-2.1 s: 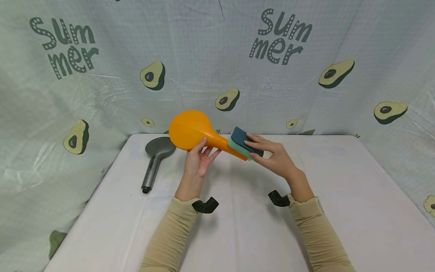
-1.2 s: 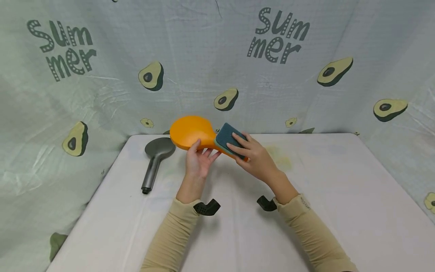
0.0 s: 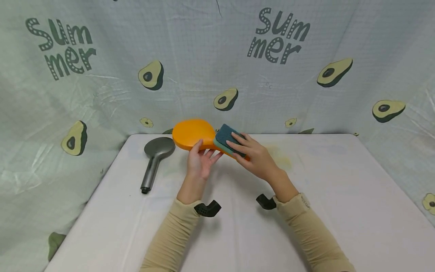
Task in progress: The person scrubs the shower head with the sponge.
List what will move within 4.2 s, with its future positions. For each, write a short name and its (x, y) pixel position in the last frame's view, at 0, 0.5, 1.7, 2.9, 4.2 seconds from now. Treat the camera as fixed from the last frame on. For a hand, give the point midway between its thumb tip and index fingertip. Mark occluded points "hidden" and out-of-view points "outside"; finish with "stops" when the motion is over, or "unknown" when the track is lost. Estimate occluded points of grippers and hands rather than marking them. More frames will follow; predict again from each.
orange shower head: (205, 139) (193, 136) (201, 133) (201, 139) (200, 132)
blue and green sponge: (230, 141) (240, 144) (241, 145) (225, 145) (241, 146)
left hand: (198, 137) (185, 135) (192, 134) (195, 138) (192, 134)
right hand: (228, 150) (239, 152) (241, 145) (224, 158) (240, 146)

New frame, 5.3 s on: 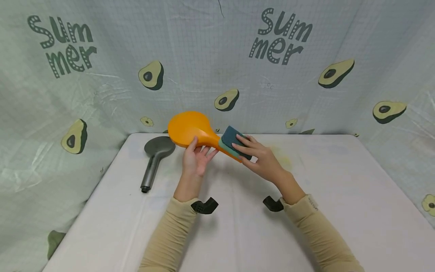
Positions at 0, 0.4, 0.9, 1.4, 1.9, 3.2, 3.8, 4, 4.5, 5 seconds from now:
orange shower head: (202, 134) (204, 136) (204, 136) (203, 137) (203, 137) (193, 135) (197, 136) (201, 137) (207, 141) (218, 150)
blue and green sponge: (236, 144) (230, 144) (235, 147) (238, 150) (236, 151) (248, 150) (251, 148) (254, 144) (258, 142) (267, 139)
left hand: (194, 135) (195, 136) (195, 136) (194, 136) (194, 138) (184, 136) (188, 136) (192, 136) (207, 142) (217, 151)
right hand: (234, 152) (230, 157) (235, 156) (237, 160) (235, 161) (245, 161) (250, 157) (252, 153) (255, 150) (263, 145)

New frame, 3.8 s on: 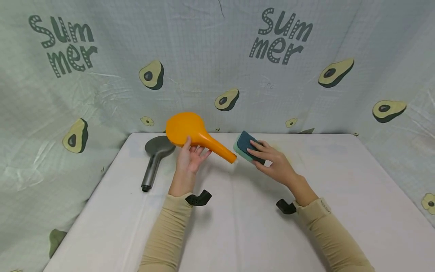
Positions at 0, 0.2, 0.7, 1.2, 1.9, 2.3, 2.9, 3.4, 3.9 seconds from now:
orange shower head: (196, 135) (200, 136) (207, 140) (217, 150) (230, 156) (231, 157) (234, 161) (233, 160) hidden
blue and green sponge: (250, 148) (253, 144) (257, 142) (266, 140) (286, 140) (295, 141) (311, 142) (321, 146) hidden
left hand: (187, 135) (191, 135) (206, 141) (216, 151) (225, 159) (228, 161) (231, 162) (225, 156) unknown
right hand: (248, 157) (250, 154) (254, 150) (262, 145) (279, 144) (289, 144) (303, 145) (313, 146) unknown

